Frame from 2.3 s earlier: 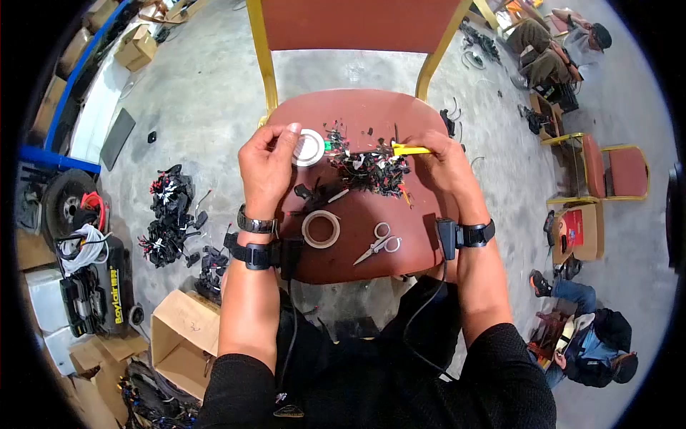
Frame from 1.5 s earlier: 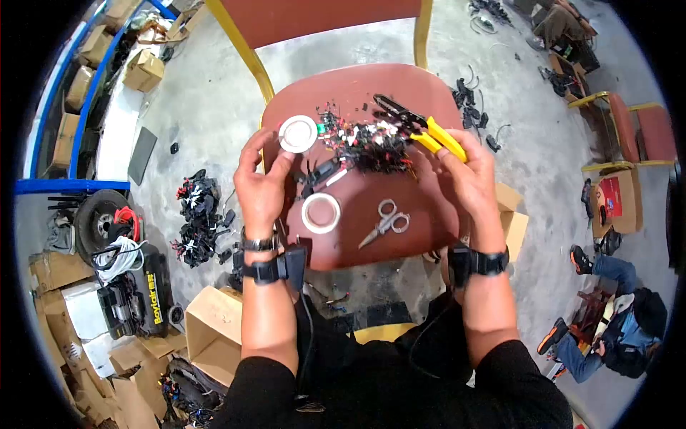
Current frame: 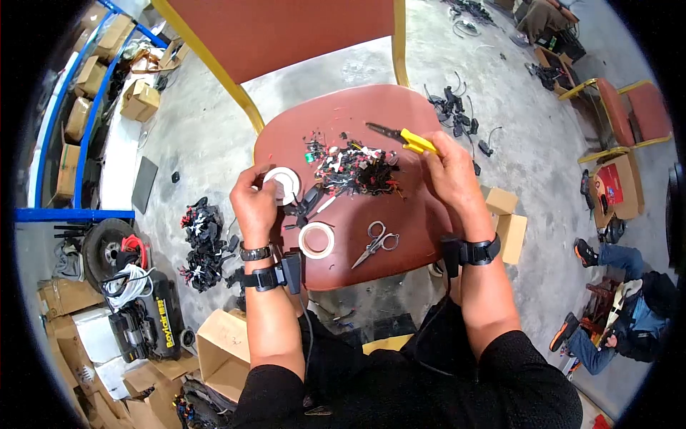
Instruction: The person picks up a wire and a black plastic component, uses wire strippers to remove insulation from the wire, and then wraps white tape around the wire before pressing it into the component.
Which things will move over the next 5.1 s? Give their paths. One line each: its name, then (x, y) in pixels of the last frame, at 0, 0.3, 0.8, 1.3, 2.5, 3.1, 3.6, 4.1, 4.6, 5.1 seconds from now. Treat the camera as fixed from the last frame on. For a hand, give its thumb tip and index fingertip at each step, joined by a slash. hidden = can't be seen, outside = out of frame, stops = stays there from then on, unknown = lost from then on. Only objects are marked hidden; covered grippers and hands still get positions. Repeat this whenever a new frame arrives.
yellow-handled wire strippers: (407, 138) (390, 139) (414, 143) (424, 142) (421, 143) (419, 162) (381, 165) (389, 157) (399, 152) (408, 151)
black plastic component with wire: (308, 203) (308, 203) (308, 203) (308, 203) (308, 203) (298, 187) (343, 202) (353, 198) (358, 189) (362, 185)
left hand: (269, 184)/(268, 168) (269, 182)/(270, 168) (268, 175)/(266, 168) (272, 174)/(271, 169) (285, 192)/(284, 185) (275, 184)/(274, 177) (316, 188)/(321, 180) (304, 185)/(314, 183) (283, 183)/(290, 180) (342, 203)/(342, 173)
right hand: (430, 151)/(426, 141) (419, 148)/(421, 147) (437, 155)/(436, 140) (443, 152)/(439, 145) (440, 157)/(434, 153) (406, 189)/(399, 173) (360, 210)/(364, 181) (369, 190)/(374, 172) (375, 183)/(384, 164) (383, 178)/(390, 161)

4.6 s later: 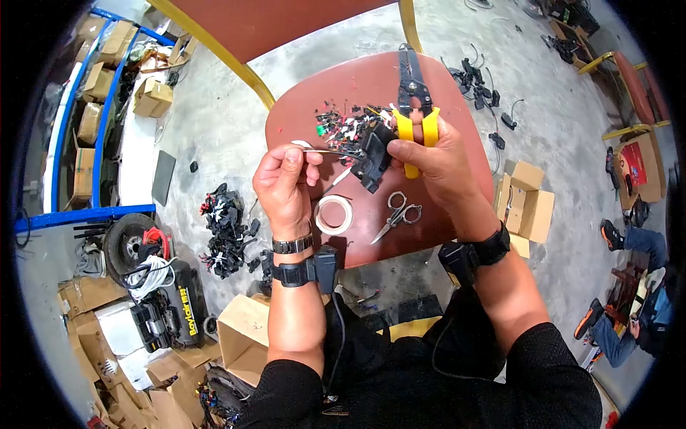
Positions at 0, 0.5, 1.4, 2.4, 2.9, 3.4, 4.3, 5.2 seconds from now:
yellow-handled wire strippers: (415, 110) (424, 110) (434, 118) stops
black plastic component with wire: (374, 154) (378, 149) (327, 157) (329, 171) (300, 159) (297, 160) (248, 174) (277, 165)
thin black insulation sleeve: hidden hidden hidden hidden (393, 104) (395, 110) hidden (466, 164)
left hand: (291, 151)/(299, 148) (356, 168)/(355, 137) (351, 176)/(328, 140) (362, 181)/(335, 160) (333, 162)/(307, 149) (328, 163)/(304, 151) (273, 173)/(248, 164) (306, 170)/(281, 157)
right hand: (391, 145)/(400, 125) (400, 139)/(406, 121) (439, 132)/(443, 105) (420, 111)/(417, 111) (413, 103)/(413, 104) (407, 111)/(408, 111) (363, 98)/(370, 99) (482, 134)/(479, 131)

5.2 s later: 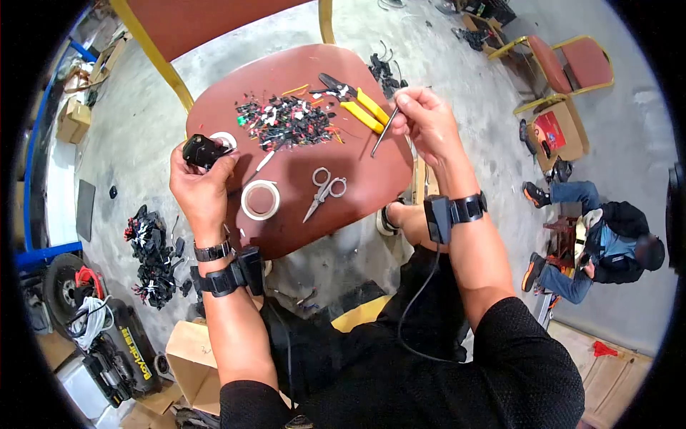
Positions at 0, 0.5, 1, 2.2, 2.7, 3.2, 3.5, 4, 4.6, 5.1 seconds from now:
black plastic component with wire: (204, 151) (220, 148) (243, 151) (282, 158) (275, 159) (287, 162) (302, 176) (304, 180) (279, 178) (304, 185)
thin black insulation sleeve: (385, 131) (369, 157) hidden hidden hidden hidden hidden (376, 142) stops
left hand: (232, 153)/(207, 143) (249, 151)/(225, 139) (273, 149)/(244, 137) (278, 161)/(273, 145) (273, 164)/(263, 134) (288, 169)/(279, 146) (302, 178)/(294, 167) (300, 173)/(297, 168) (259, 158)/(264, 160) (303, 174)/(301, 171)
right hand: (397, 101)/(394, 99) (385, 138)/(387, 132) (315, 160)/(302, 125) (332, 100)/(328, 106) (323, 107)/(316, 108) (317, 123)/(310, 126) (309, 139)/(307, 146) (304, 138)/(302, 142) (319, 117)/(315, 115) (304, 154)/(302, 139)

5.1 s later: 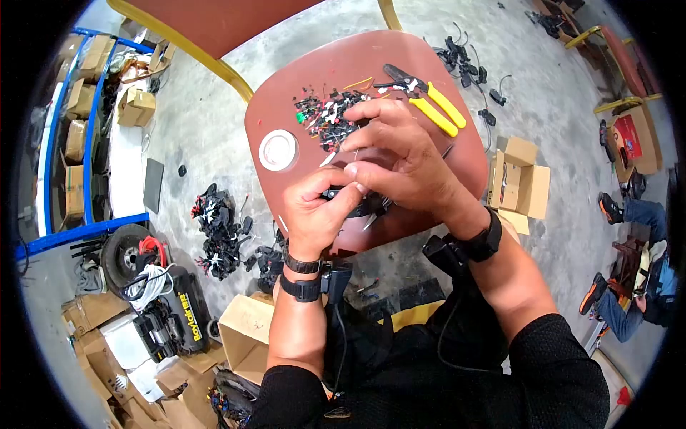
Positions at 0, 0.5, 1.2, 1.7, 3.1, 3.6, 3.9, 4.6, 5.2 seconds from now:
black plastic component with wire: (359, 202) (356, 207) (348, 199) (331, 192) (332, 188) (335, 191) (335, 189) (353, 180) (367, 182)
left hand: (360, 187)/(358, 183) (352, 176)/(353, 170) (329, 172)/(339, 171) (307, 164)/(315, 162) (313, 165)/(317, 161) (318, 169)/(321, 164) (316, 164)/(324, 154) (331, 161)/(338, 155) (327, 180)/(334, 176)
right hand: (358, 169)/(356, 153) (357, 177)/(350, 172) (368, 151)/(369, 149) (363, 185)/(343, 161) (353, 182)/(337, 163) (350, 186)/(341, 167) (352, 183)/(345, 166) (373, 173)/(359, 155) (372, 151)/(363, 139)

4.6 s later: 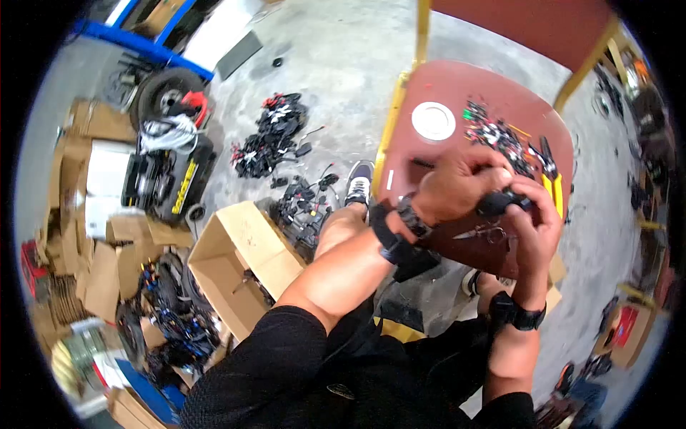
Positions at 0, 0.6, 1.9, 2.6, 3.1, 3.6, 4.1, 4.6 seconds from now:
black plastic component with wire: (501, 202) (507, 211) (515, 190) (529, 197) (512, 193) (471, 203) (460, 179) (450, 160)
black cable with white label: (423, 163) (423, 163) (423, 163) (423, 163) (423, 163) (423, 163) (423, 163) (453, 175)
left hand: (504, 177)/(509, 177) (497, 189)/(497, 188) (490, 171)/(490, 170) (503, 187)/(502, 185) (482, 172)/(487, 171) (473, 174)/(476, 168) (458, 147)/(461, 151) (448, 125)/(450, 129)
right hand: (514, 209)/(516, 189) (522, 194)/(518, 179) (511, 188)/(506, 181) (532, 200)/(527, 180) (512, 193)/(511, 174) (469, 192)/(472, 189) (521, 185)/(536, 162) (505, 167)/(511, 138)

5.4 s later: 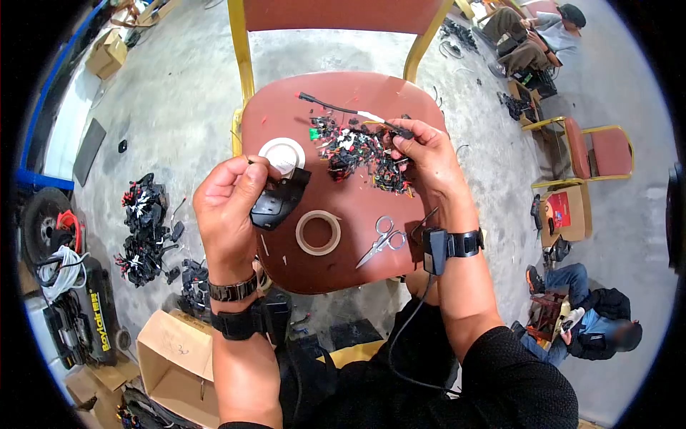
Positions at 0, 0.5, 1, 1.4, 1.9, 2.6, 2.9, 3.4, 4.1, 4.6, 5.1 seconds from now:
black plastic component with wire: (279, 201) (279, 202) (251, 190) (241, 187) (256, 195) (305, 196) (308, 203) stops
black cable with white label: (370, 117) (342, 144) (336, 162) (337, 162) (339, 163) (361, 156) (364, 162) (355, 160) (346, 166) (344, 159) (325, 154)
left hand: (254, 165)/(266, 161) (259, 167)/(267, 160) (230, 159)/(236, 154) (217, 159)/(221, 152) (237, 161)/(240, 156) (299, 179)/(298, 165) (313, 191)/(296, 151) (272, 158)/(255, 131) (313, 173)/(305, 160) (295, 168)/(287, 158) (278, 164)/(267, 145)
right hand: (395, 141)/(388, 126) (391, 154)/(380, 135) (409, 157)/(396, 145) (392, 156)/(389, 155) (368, 162)/(369, 158) (403, 168)/(409, 164) (409, 174)/(414, 169) (398, 169)/(403, 163) (391, 179)/(397, 169) (394, 175)/(399, 164) (401, 176)/(406, 135)

